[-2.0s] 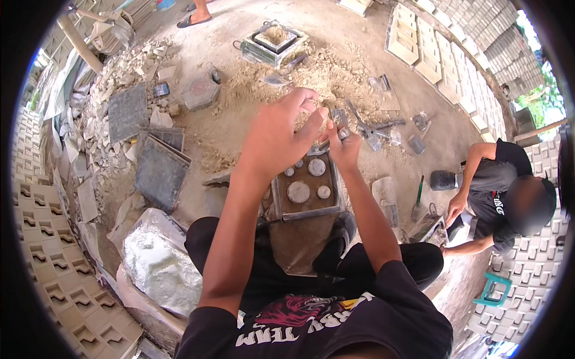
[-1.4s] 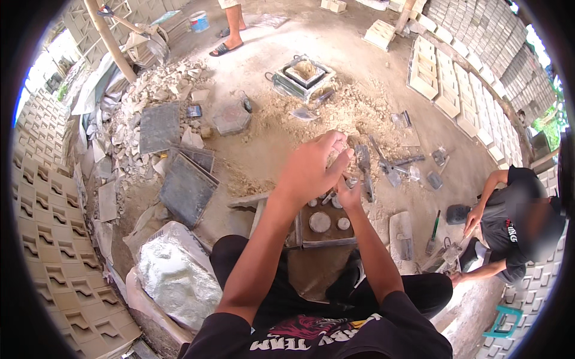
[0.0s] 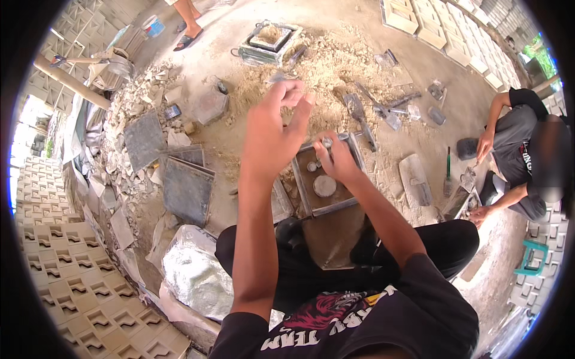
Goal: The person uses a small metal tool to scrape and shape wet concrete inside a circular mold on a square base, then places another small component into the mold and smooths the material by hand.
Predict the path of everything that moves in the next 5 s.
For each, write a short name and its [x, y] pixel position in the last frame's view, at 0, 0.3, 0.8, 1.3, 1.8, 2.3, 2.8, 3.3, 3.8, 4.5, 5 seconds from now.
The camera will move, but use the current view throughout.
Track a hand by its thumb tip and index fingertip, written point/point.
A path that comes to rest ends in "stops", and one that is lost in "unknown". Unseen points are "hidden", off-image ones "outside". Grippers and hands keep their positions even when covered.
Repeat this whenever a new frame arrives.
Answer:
small metal tamping rod: [324, 148] [327, 153] [335, 159] [326, 160] [324, 158] [343, 151] [337, 152] [329, 162] [332, 159] [330, 153] [335, 154]
left hand: [312, 97]/[299, 87] [313, 96]/[298, 84] [328, 104]/[316, 91] [338, 109]/[328, 95] [325, 105]/[313, 93] [338, 107]/[325, 92] [329, 106]/[316, 92] [328, 107]/[314, 92] [314, 100]/[300, 89] [307, 97]/[299, 89] [307, 94]/[299, 85]
right hand: [314, 145]/[319, 139] [322, 135]/[324, 134] [330, 148]/[333, 148] [313, 156]/[315, 152] [309, 148]/[314, 156] [332, 142]/[334, 154] [324, 144]/[326, 159] [317, 151]/[319, 161] [318, 144]/[318, 152] [317, 138]/[324, 155] [327, 133]/[326, 151]

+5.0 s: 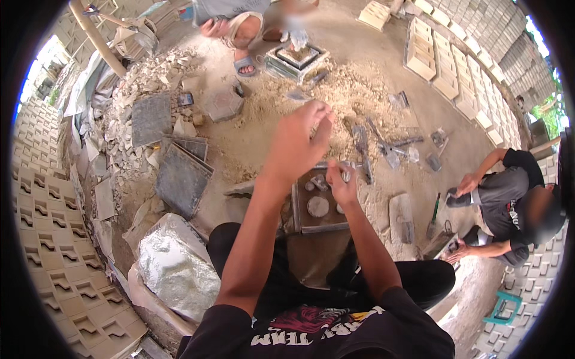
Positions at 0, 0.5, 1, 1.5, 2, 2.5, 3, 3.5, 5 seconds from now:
small metal tamping rod: [336, 179] [332, 162] [340, 154] [347, 146] [350, 147] [342, 161] [341, 175] [329, 167] [348, 154]
left hand: [333, 118]/[326, 108] [336, 120]/[325, 109] [328, 118]/[318, 106] [340, 124]/[337, 113] [336, 120]/[331, 108] [339, 116]/[330, 104] [342, 117]/[334, 106] [341, 118]/[334, 108] [345, 126]/[338, 114]
right hand: [334, 158]/[328, 174] [317, 148]/[312, 152] [303, 140]/[301, 132] [331, 136]/[327, 139] [336, 137]/[333, 141] [341, 144]/[340, 158] [343, 150]/[336, 171] [316, 150]/[311, 155] [351, 130]/[362, 149]

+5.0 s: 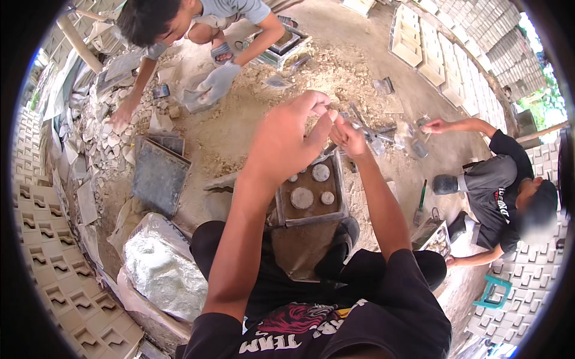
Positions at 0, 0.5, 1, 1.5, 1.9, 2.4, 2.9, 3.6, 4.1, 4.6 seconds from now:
small metal tamping rod: [334, 144] [334, 145] [328, 170] [327, 181] [334, 177] [326, 173] [314, 174] [310, 153] [302, 168] [323, 158]
left hand: [332, 117]/[325, 104] [331, 119]/[324, 109] [334, 121]/[329, 109] [339, 123]/[336, 112] [342, 129]/[335, 116] [338, 121]/[330, 109] [332, 119]/[325, 108] [324, 108]/[314, 97] stops
right hand: [337, 119]/[348, 138] [312, 149]/[311, 148] [313, 163]/[318, 175] [305, 179]/[310, 184] [314, 177]/[325, 185] [308, 174]/[318, 185] [300, 170]/[304, 181] [299, 138]/[302, 151] [301, 135]/[304, 133] [320, 145]/[320, 147]

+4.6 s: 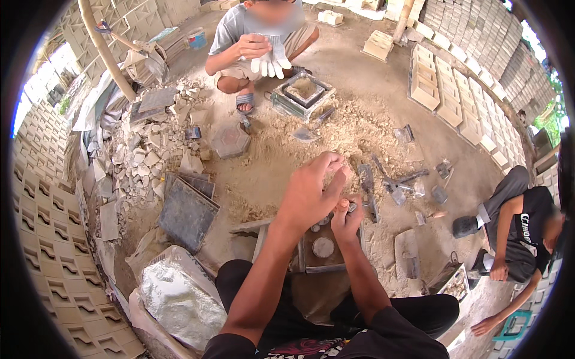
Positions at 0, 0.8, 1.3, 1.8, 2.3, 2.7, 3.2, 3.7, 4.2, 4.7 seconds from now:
small metal tamping rod: [343, 211] [335, 203] [341, 204] [339, 204] [346, 200] [357, 191] [365, 196] [364, 197] [358, 199] [353, 203]
left hand: [345, 171]/[338, 160] [337, 158]/[332, 149] [336, 160]/[333, 151] [336, 159]/[330, 151] [349, 168]/[344, 158] [347, 172]/[342, 161] [364, 181]/[358, 169] [361, 183]/[355, 171] [355, 177]/[349, 166] [352, 172]/[347, 163]
right hand: [341, 199]/[341, 201] [338, 169]/[341, 189] [348, 180]/[347, 201] [345, 176]/[343, 197] [342, 180]/[335, 190] [361, 171]/[357, 188] [367, 173]/[365, 190] [364, 177]/[360, 194] [356, 180]/[351, 192] [347, 180]/[347, 202]

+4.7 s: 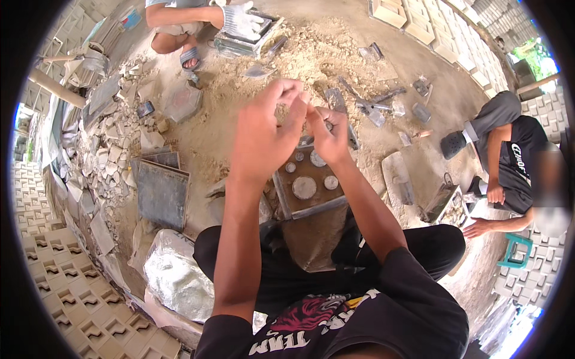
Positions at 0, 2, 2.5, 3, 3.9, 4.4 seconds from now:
small metal tamping rod: [321, 133] [291, 141] [297, 144] [317, 157] [341, 159] [346, 165]
left hand: [305, 95]/[298, 86] [290, 95]/[282, 86] [278, 91]/[271, 85] [292, 92]/[285, 84] [313, 98]/[305, 92] [322, 102]/[315, 93]
right hand: [307, 107]/[314, 133] [272, 138]/[272, 139] [286, 125]/[289, 136] [301, 135]/[301, 149] [330, 154]/[335, 165] [345, 156]/[343, 157]

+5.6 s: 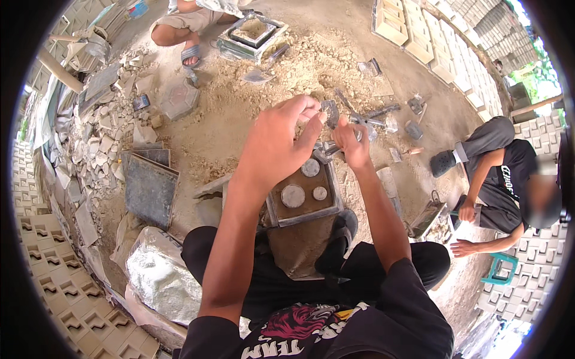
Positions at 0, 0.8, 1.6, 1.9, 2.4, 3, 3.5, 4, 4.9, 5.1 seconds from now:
small metal tamping rod: [342, 144] [339, 136] [335, 142] [327, 141] [319, 146] hidden hidden hidden [295, 157] [291, 153]
left hand: [324, 116]/[316, 109] [331, 136]/[324, 121] [316, 126]/[309, 112] [312, 121]/[305, 107] [310, 113]/[302, 101] [305, 99]/[298, 90] [293, 100]/[281, 89] [289, 98]/[280, 86] [292, 102]/[283, 89] [294, 102]/[283, 91]
right hand: [337, 127]/[335, 143] [315, 136]/[318, 144] [311, 132]/[315, 146] [302, 135]/[302, 139] [297, 141]/[297, 144] [274, 140]/[274, 145] [273, 146]/[268, 143] [268, 143]/[262, 136] [272, 144]/[269, 148] [272, 146]/[267, 144]

